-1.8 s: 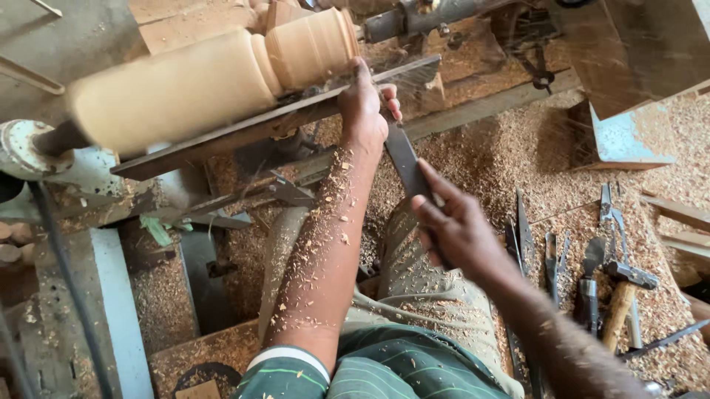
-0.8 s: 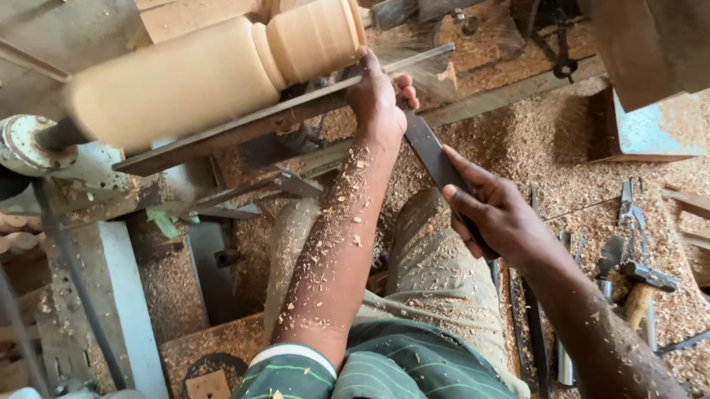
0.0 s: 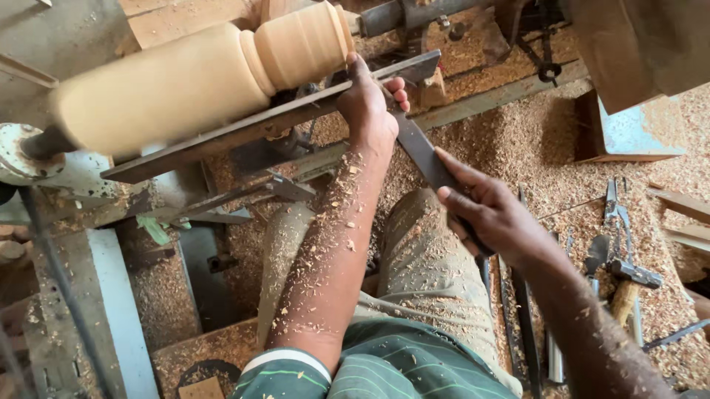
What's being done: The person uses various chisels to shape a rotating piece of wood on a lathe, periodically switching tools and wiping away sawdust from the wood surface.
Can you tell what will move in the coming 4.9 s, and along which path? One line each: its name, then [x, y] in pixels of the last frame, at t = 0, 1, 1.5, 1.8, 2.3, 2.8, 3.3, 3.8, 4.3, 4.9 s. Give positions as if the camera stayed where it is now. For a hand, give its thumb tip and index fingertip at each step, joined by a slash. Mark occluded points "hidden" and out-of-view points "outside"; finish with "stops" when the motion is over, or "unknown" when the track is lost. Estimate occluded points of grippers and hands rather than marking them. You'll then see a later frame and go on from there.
long flat dark steel chisel: [433, 166] [426, 164] [425, 166] [459, 141] [434, 170] [435, 165] [400, 188] [405, 179] stops
left hand: [351, 53]/[378, 79] [340, 65]/[380, 83] [353, 59]/[390, 80] [339, 66]/[370, 76] [360, 54]/[385, 72] [354, 58]/[379, 73] [355, 67]/[390, 91] [333, 67]/[358, 81] [342, 61]/[366, 75] [340, 66]/[365, 77]
right hand: [443, 194]/[439, 152] [446, 194]/[439, 155] [441, 201]/[439, 161] [477, 158]/[455, 127] [446, 203]/[442, 157] [450, 193]/[444, 156] [403, 223]/[411, 178] [411, 218]/[416, 171] [411, 220]/[419, 174] [407, 214]/[414, 171]

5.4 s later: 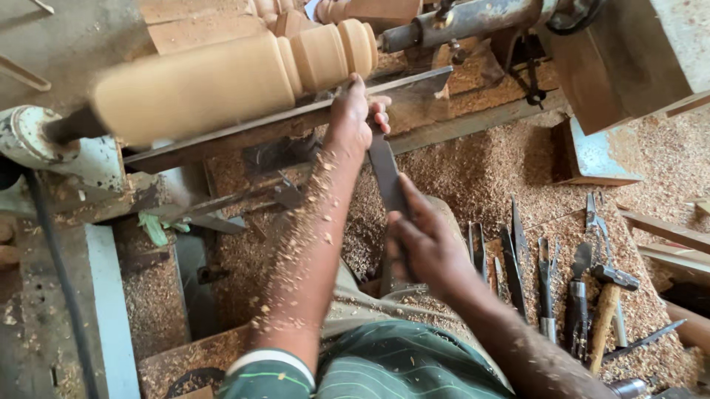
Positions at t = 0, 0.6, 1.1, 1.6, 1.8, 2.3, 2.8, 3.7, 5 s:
long flat dark steel chisel: [389, 186] [390, 173] [379, 178] [399, 168] [401, 170] [411, 162] [416, 140] [378, 173] [383, 163]
left hand: [353, 75]/[368, 83] [346, 75]/[361, 82] [354, 77]/[378, 99] [344, 79]/[365, 93] [341, 79]/[371, 100] [332, 82]/[367, 105] [328, 85]/[349, 100] [339, 84]/[370, 114] [311, 76]/[349, 98]
right hand: [394, 219]/[404, 177] [412, 208]/[416, 170] [393, 222]/[404, 178] [415, 206]/[415, 170] [409, 208]/[410, 171] [419, 205]/[413, 173] [436, 183]/[424, 156] [382, 226]/[388, 188] [391, 199]/[389, 167]

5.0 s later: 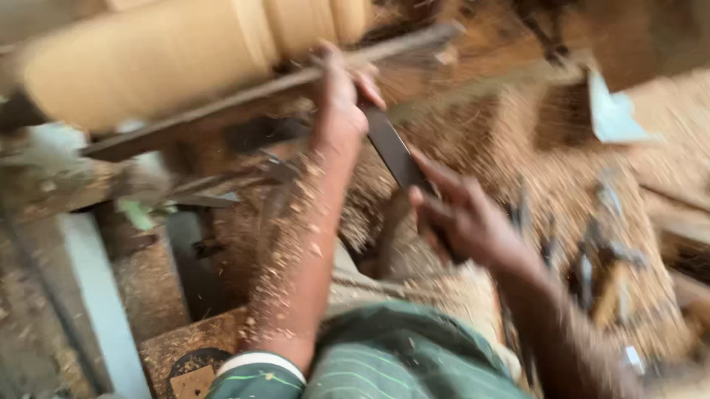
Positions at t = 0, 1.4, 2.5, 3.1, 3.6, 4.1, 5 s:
long flat dark steel chisel: [399, 161] [509, 278] stops
flat dark chisel with narrow tip: hidden hidden [453, 231] [406, 207] [381, 139] [360, 145] hidden
left hand: [314, 32]/[359, 59] [321, 250]/[325, 230] [439, 195]/[452, 201] [381, 140]/[392, 153] [357, 67]/[372, 83] [327, 74]/[349, 85] [343, 35]/[369, 68]
right hand: [407, 192]/[405, 149] [599, 262]/[590, 259] [460, 224]/[466, 215] [404, 238]/[417, 179] [391, 171]/[397, 118] [345, 169]/[353, 118] [373, 127]/[369, 101]

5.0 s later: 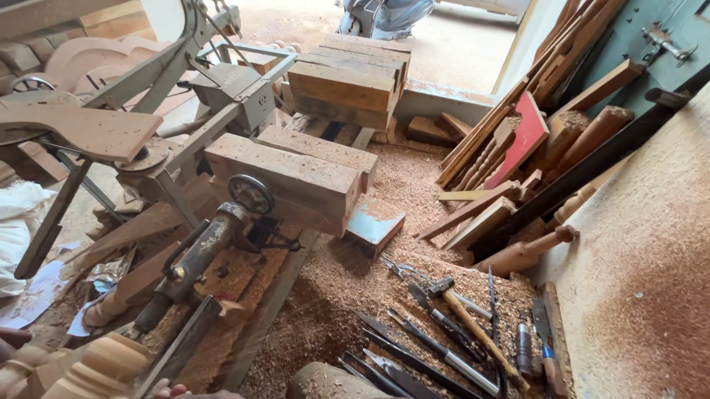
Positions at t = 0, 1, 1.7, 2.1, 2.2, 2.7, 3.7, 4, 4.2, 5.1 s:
flat dark chisel with narrow tip: hidden [182, 391] [175, 390] [179, 374] [176, 380] [168, 394] [179, 385] [176, 389] [179, 381] [184, 381]
left hand: [131, 356]/[173, 350] [129, 375]/[175, 364] [117, 376]/[153, 364] [107, 393]/[142, 374] [102, 394]/[140, 372] [115, 366]/[146, 354] [118, 366]/[144, 356] [123, 365]/[146, 354] [130, 358]/[142, 349] [124, 362]/[153, 352]
right hand: [180, 389]/[169, 377] outside/[171, 373] outside/[150, 378] outside/[152, 374] outside/[158, 375] outside/[126, 383] outside/[170, 374] outside/[160, 382] outside/[167, 374] outside/[169, 373]

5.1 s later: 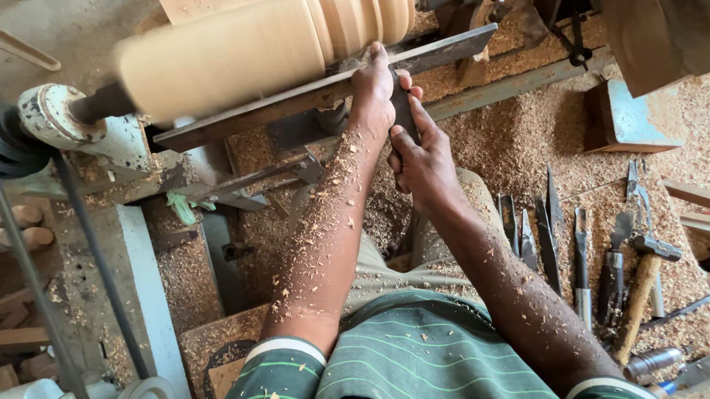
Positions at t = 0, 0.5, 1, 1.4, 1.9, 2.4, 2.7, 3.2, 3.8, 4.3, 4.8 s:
flat dark chisel with narrow tip: [403, 113] [401, 107] [414, 102] [404, 110] [388, 118] [404, 109] [398, 112] [393, 116] [401, 114] [396, 115] [418, 94]
left hand: [375, 43]/[391, 59] [370, 42]/[389, 59] [356, 57]/[384, 65] [345, 54]/[366, 66] [358, 49]/[374, 61] [346, 57]/[369, 69] [345, 51]/[367, 60] [365, 50]/[373, 58] [362, 49]/[384, 68] [373, 51]/[392, 71] [348, 55]/[379, 69]
right hand: [394, 130]/[411, 95] [394, 126]/[411, 92] [418, 116]/[410, 88] [411, 135]/[413, 100] [385, 142]/[399, 104] [414, 131]/[412, 96] [403, 131]/[404, 93] [389, 135]/[401, 99] [401, 137]/[409, 100] [390, 137]/[406, 97] [437, 105]/[419, 76]

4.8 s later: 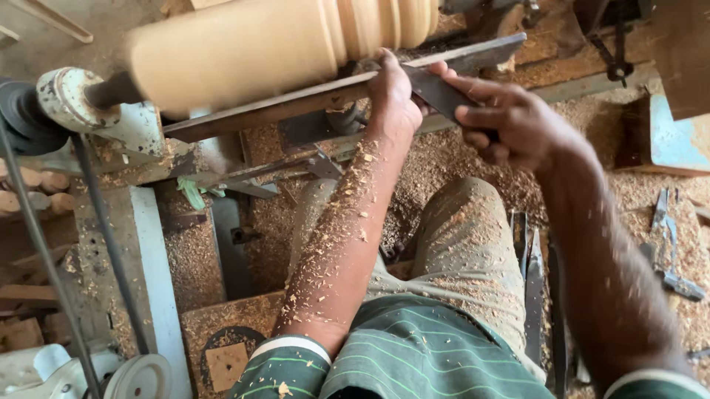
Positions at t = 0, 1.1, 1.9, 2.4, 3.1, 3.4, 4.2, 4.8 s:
flat dark chisel with narrow tip: [444, 96] [572, 302] stops
wide chisel with dark handle and metal ferrule: hidden [675, 283] [420, 160] [408, 122] [418, 110] [423, 110] [395, 141] [354, 148]
left hand: [374, 51]/[406, 66] [442, 228]/[447, 220] [401, 110]/[421, 116] [391, 81]/[403, 89] [394, 79]/[406, 86] [401, 78]/[415, 84] [390, 84]/[406, 91] [389, 93]/[398, 104]
right hand: [462, 112]/[446, 79] [651, 311]/[674, 294] [424, 189]/[434, 148] [427, 149]/[429, 110] [449, 134]/[440, 101] [455, 134]/[454, 118] [413, 138]/[401, 170] [373, 152]/[358, 180]

